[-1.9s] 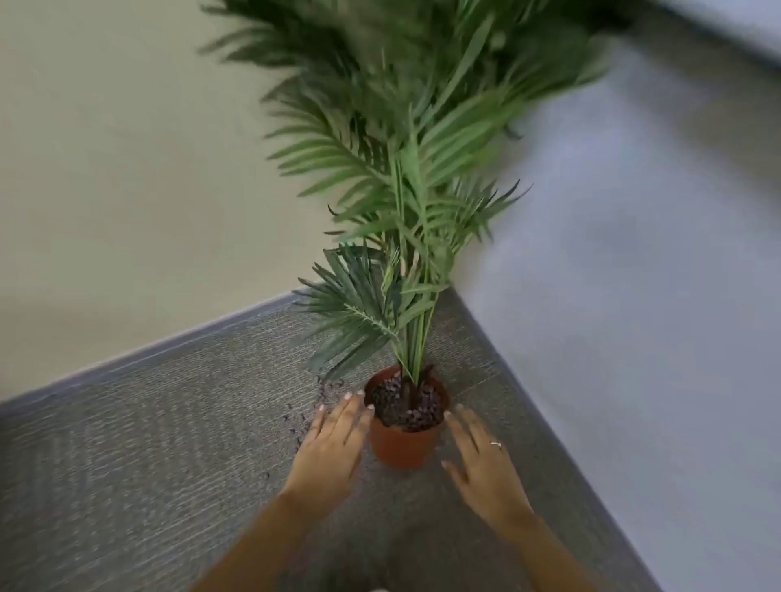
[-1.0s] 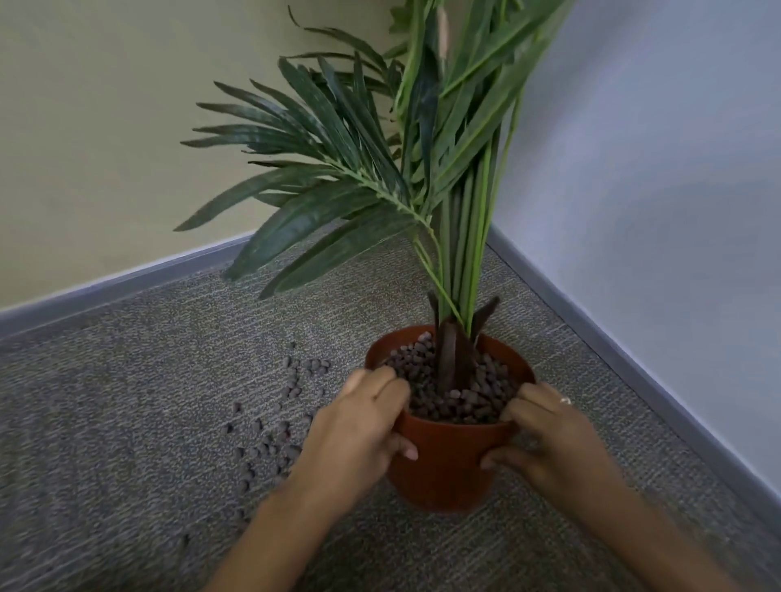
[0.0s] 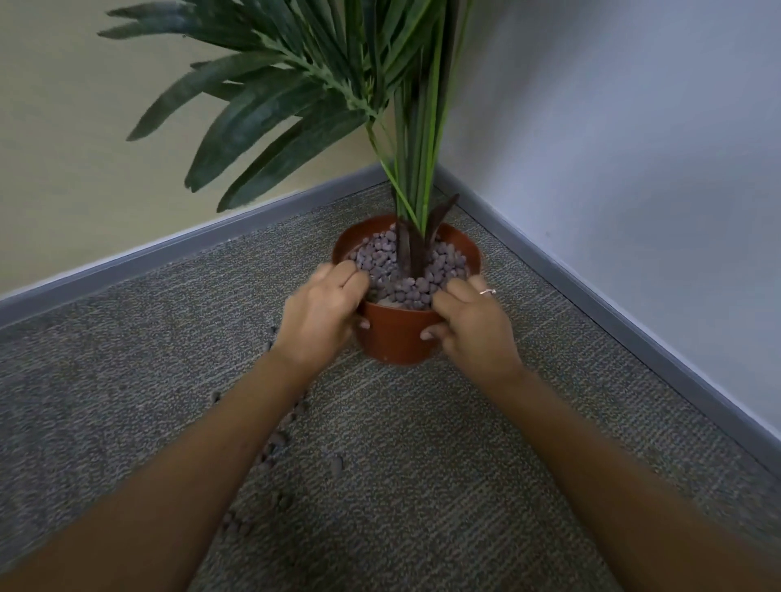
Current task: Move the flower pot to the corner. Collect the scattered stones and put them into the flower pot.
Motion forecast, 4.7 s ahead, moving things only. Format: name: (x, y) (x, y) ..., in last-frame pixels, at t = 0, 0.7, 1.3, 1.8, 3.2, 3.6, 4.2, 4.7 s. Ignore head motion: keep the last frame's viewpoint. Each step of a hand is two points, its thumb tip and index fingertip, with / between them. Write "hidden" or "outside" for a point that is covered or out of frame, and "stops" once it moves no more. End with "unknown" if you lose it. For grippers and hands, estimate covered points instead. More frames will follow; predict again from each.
orange flower pot with palm plant: (404, 290) (395, 295) (382, 296) stops
bunch of small grey-brown stones: (254, 419) (254, 419) (254, 419) (254, 419) (360, 297) (266, 405) (266, 405) (261, 433)
left hand: (353, 322)/(355, 290) (354, 338)/(350, 319) (188, 496)/(184, 471) (147, 585)/(162, 527) (303, 306)/(312, 283) (197, 487)/(206, 459) (235, 533)/(240, 507) (206, 468)/(210, 455)
right hand: (427, 338)/(444, 320) (421, 347)/(443, 341) (308, 468)/(304, 447) (323, 507)/(297, 487) (391, 318)/(373, 305) (328, 407)/(314, 398) (292, 475)/(250, 458) (274, 444)/(272, 439)

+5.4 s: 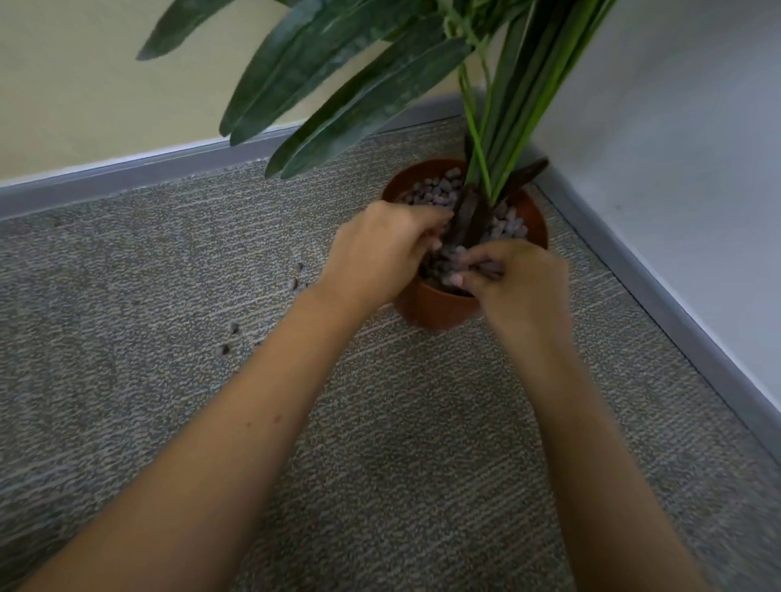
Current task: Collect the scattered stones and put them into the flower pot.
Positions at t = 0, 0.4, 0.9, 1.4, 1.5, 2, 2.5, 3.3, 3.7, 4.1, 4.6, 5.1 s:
bunch of small grey-brown stones: (449, 250) (288, 326) (288, 326) (283, 359) (284, 357) (457, 262) (377, 296) (296, 330) stops
left hand: (431, 240)/(445, 214) (266, 316)/(264, 289) (265, 403)/(237, 358) (247, 409)/(263, 384) (243, 402)/(258, 378) (425, 271)/(441, 256) (372, 284)/(385, 269) (107, 452)/(113, 415) (106, 450)/(113, 415) (126, 433)/(129, 393) (255, 357)/(271, 325) (230, 354)/(252, 342)
right hand: (455, 274)/(460, 258) (417, 306)/(409, 303) (296, 368)/(287, 332) (343, 370)/(324, 351) (343, 363)/(333, 348) (468, 270)/(467, 252) (493, 267)/(475, 252) (181, 568)/(162, 555) (283, 440)/(261, 424) (304, 446)/(278, 430) (303, 431)/(292, 416) (301, 424)/(299, 418)

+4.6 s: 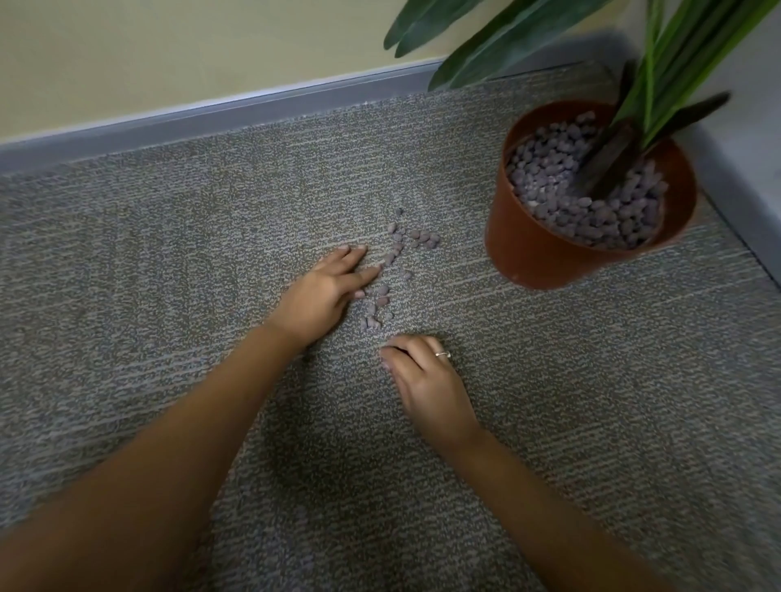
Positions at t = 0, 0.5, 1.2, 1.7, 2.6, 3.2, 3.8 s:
bunch of small grey-brown stones: (388, 275) (388, 275) (578, 201) (400, 263) stops
left hand: (354, 292)/(371, 264) (333, 285)/(353, 277) (552, 195)/(572, 179) (366, 244)/(381, 220) (321, 308)/(320, 280) (376, 318)/(371, 285) (377, 324)/(391, 306)
right hand: (393, 366)/(385, 350) (395, 358)/(393, 352) (605, 212)/(608, 204) (571, 252)/(555, 246) (442, 263)/(417, 239) (464, 336)/(460, 316) (465, 360)/(458, 341)

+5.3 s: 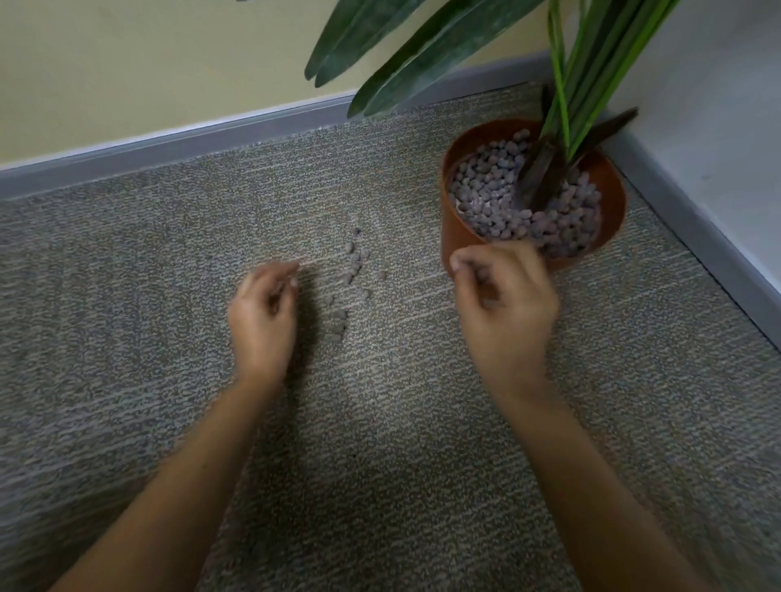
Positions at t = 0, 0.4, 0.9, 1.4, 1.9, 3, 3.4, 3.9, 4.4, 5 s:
bunch of small grey-brown stones: (350, 283) (350, 283) (356, 289) (361, 290) (358, 259) (358, 259) (358, 259) (358, 259) (376, 290) (418, 332)
left hand: (290, 283)/(296, 265) (342, 335)/(314, 294) (340, 331)/(352, 306) (342, 321)/(352, 308) (332, 308)/(335, 295) (448, 187)/(457, 155) (298, 302)/(294, 273) (302, 309)/(296, 280) (302, 309)/(297, 280) (355, 260)/(367, 219)
right hand: (468, 261)/(465, 253) (353, 303)/(357, 269) (379, 318)/(362, 292) (406, 314)/(403, 298) (527, 223)/(524, 206) (539, 229)/(525, 211) (455, 274)/(441, 266) (335, 292)/(345, 250) (394, 308)/(372, 290) (429, 345)/(417, 334)

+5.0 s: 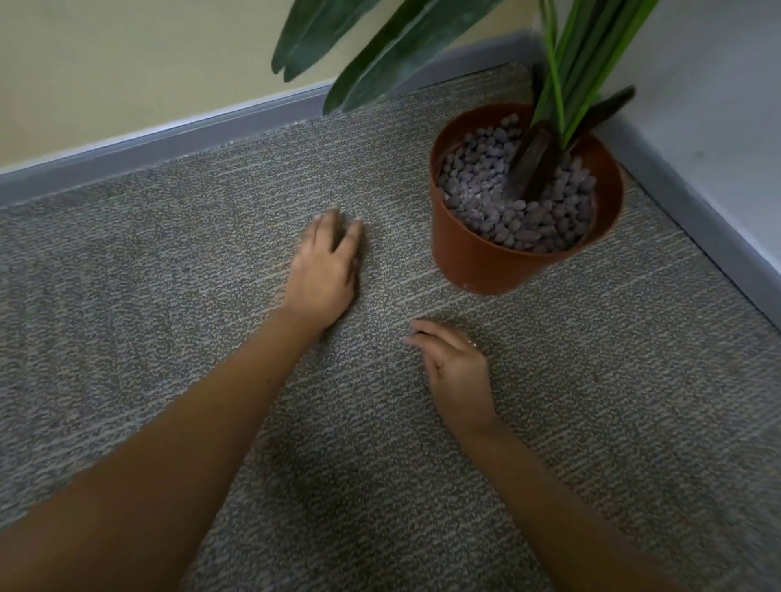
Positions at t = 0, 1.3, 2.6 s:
bunch of small grey-brown stones: (415, 333) (417, 333) (490, 193)
left hand: (345, 262)/(354, 218) (327, 265)/(341, 255) (472, 183)/(478, 153)
right hand: (428, 347)/(415, 335) (427, 346)/(416, 334) (527, 204)/(505, 195)

